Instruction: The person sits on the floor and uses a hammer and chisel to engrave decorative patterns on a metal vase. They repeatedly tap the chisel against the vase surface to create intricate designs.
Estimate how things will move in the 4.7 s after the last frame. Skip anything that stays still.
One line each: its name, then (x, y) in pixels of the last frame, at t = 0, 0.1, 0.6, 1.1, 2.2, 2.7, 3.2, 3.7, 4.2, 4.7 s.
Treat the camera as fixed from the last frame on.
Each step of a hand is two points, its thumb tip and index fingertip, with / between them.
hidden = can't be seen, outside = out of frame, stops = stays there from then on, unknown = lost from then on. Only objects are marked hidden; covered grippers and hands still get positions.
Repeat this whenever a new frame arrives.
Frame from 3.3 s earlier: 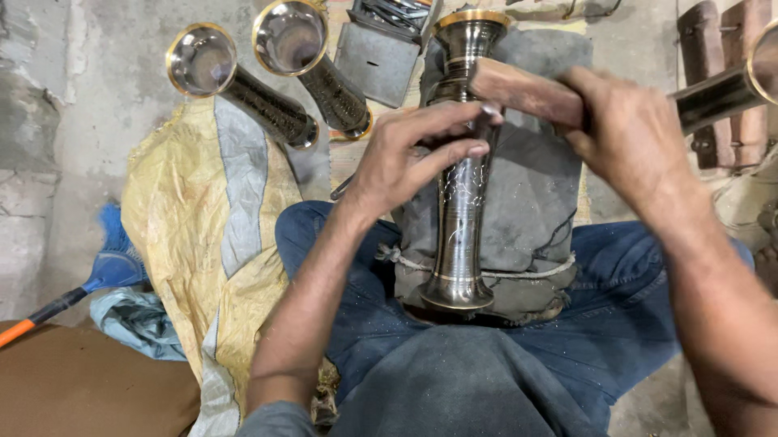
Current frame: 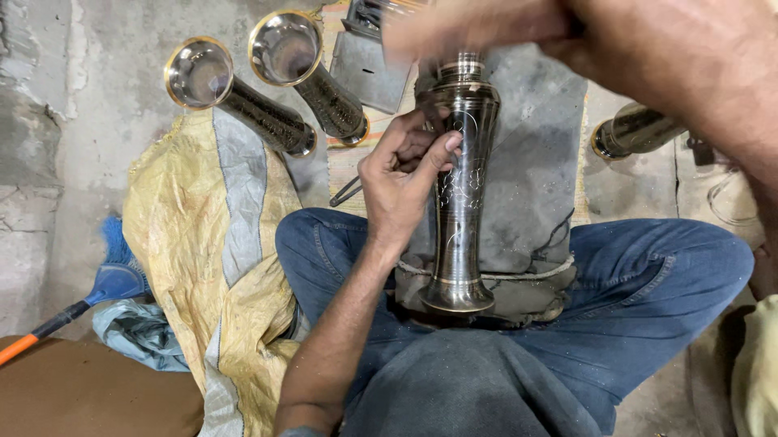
wooden block mallet: (517, 19) (536, 49) (572, 62) (596, 105) (529, 35) (499, 26) (514, 36) (593, 42) (579, 114) (606, 118)
small metal chisel: (435, 124) (445, 121) (467, 113) (487, 108) (434, 102) (417, 118) (425, 112) (475, 96) (489, 117) (496, 106)
left hand: (451, 141)/(437, 111) (457, 142)/(443, 112) (469, 141)/(460, 100) (477, 140)/(492, 97) (446, 123)/(432, 89) (433, 128)/(406, 110) (441, 126)/(420, 100) (472, 128)/(468, 91) (476, 148)/(485, 111) (482, 139)/(500, 97)
right hand: (550, 47)/(570, 10) (567, 66)/(567, 28) (563, 83)/(584, 46) (578, 127)/(606, 102) (562, 54)/(560, 12) (520, 30)/outside (546, 27)/(537, 1) (574, 79)/(601, 36) (575, 126)/(599, 116) (575, 127)/(610, 121)

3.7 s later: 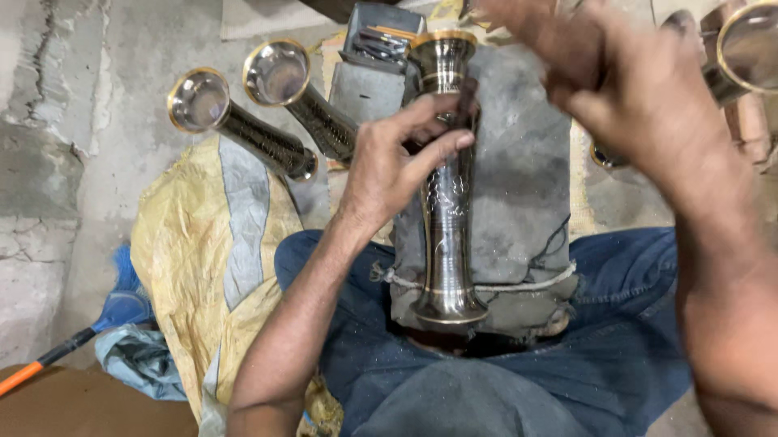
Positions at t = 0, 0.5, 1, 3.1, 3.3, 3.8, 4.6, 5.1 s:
wooden block mallet: (571, 49) (571, 123) (598, 125) (493, 44) (515, 30) (579, 67) (603, 127) (567, 130)
small metal chisel: (463, 109) (478, 128) (483, 117) (412, 128) (427, 118) (475, 108) (496, 128) (484, 139)
left hand: (462, 140)/(457, 106) (467, 160)/(474, 124) (472, 150)/(487, 108) (433, 142)/(410, 127) (444, 137)/(424, 112) (473, 139)/(469, 103) (487, 157)/(497, 116) (473, 165)/(482, 128)
right hand: (558, 86)/(578, 41) (568, 135)/(591, 123) (568, 136)/(603, 128) (542, 42)/(536, 8) (546, 51)/(558, 19) (578, 98)/(602, 59) (580, 143)/(614, 124) (570, 147)/(596, 132)

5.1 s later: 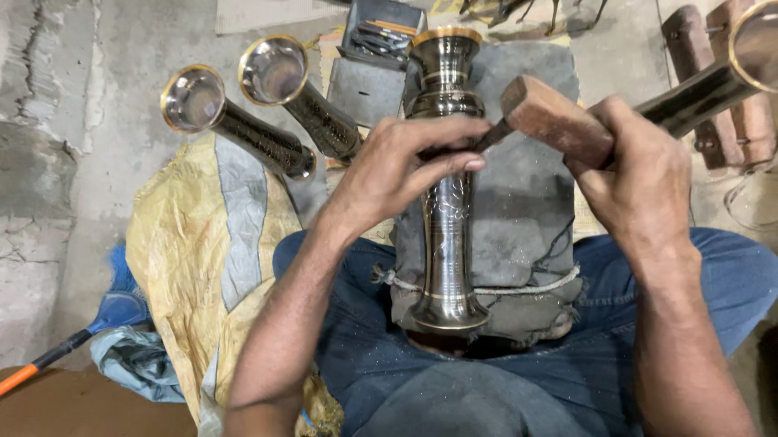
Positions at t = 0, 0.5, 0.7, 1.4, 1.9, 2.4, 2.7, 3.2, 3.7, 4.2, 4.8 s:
wooden block mallet: (571, 129) (481, 71) (506, 76) (528, 19) (490, 17) (464, 73) (462, 46) (534, 42) (598, 68) (650, 98) (652, 177)
small metal chisel: (487, 140) (385, 179) (392, 163) (435, 105) (422, 120) (413, 148) (418, 121) (441, 116) (482, 112) (497, 127) (509, 150)
left hand: (475, 166)/(485, 128) (392, 178)/(385, 164) (403, 168)/(394, 150) (450, 134)/(440, 92) (440, 137)/(419, 109) (431, 149)/(408, 146) (440, 134)/(415, 121) (456, 130)/(433, 99) (479, 148)/(475, 106) (493, 157)/(503, 109) (491, 173)/(517, 136)
right hand: (574, 146)/(601, 131) (450, 128)/(486, 21) (467, 118)/(488, 29) (533, 51)/outside (526, 37)/outside (490, 40)/(473, 2) (501, 37)/(507, 11) (554, 54)/(569, 20) (573, 106)/(598, 64) (593, 130)/(622, 118) (586, 171)/(601, 173)

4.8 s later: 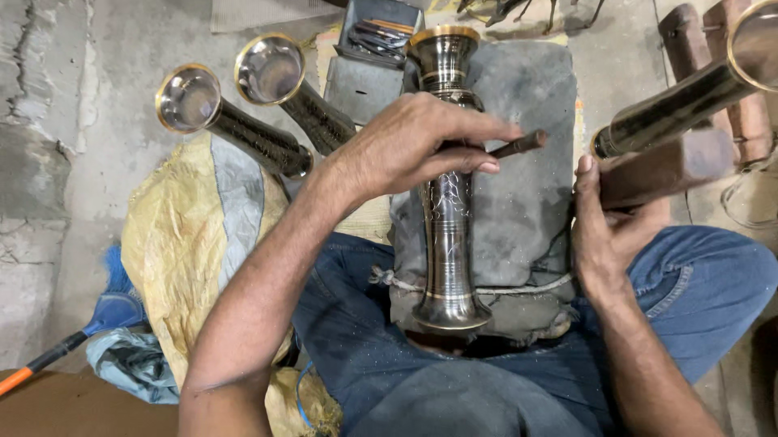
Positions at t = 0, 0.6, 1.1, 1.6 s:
wooden block mallet: (650, 176) (618, 177) (575, 59) (499, 64)
small metal chisel: (508, 149) (507, 170) (423, 119) (415, 147)
left hand: (491, 173)/(516, 136) (485, 186)/(511, 160) (444, 139)/(428, 111) (438, 151)/(415, 152)
right hand: (585, 170)/(600, 172) (583, 168)/(604, 164) (559, 70)/(577, 44) (534, 59)/(520, 23)

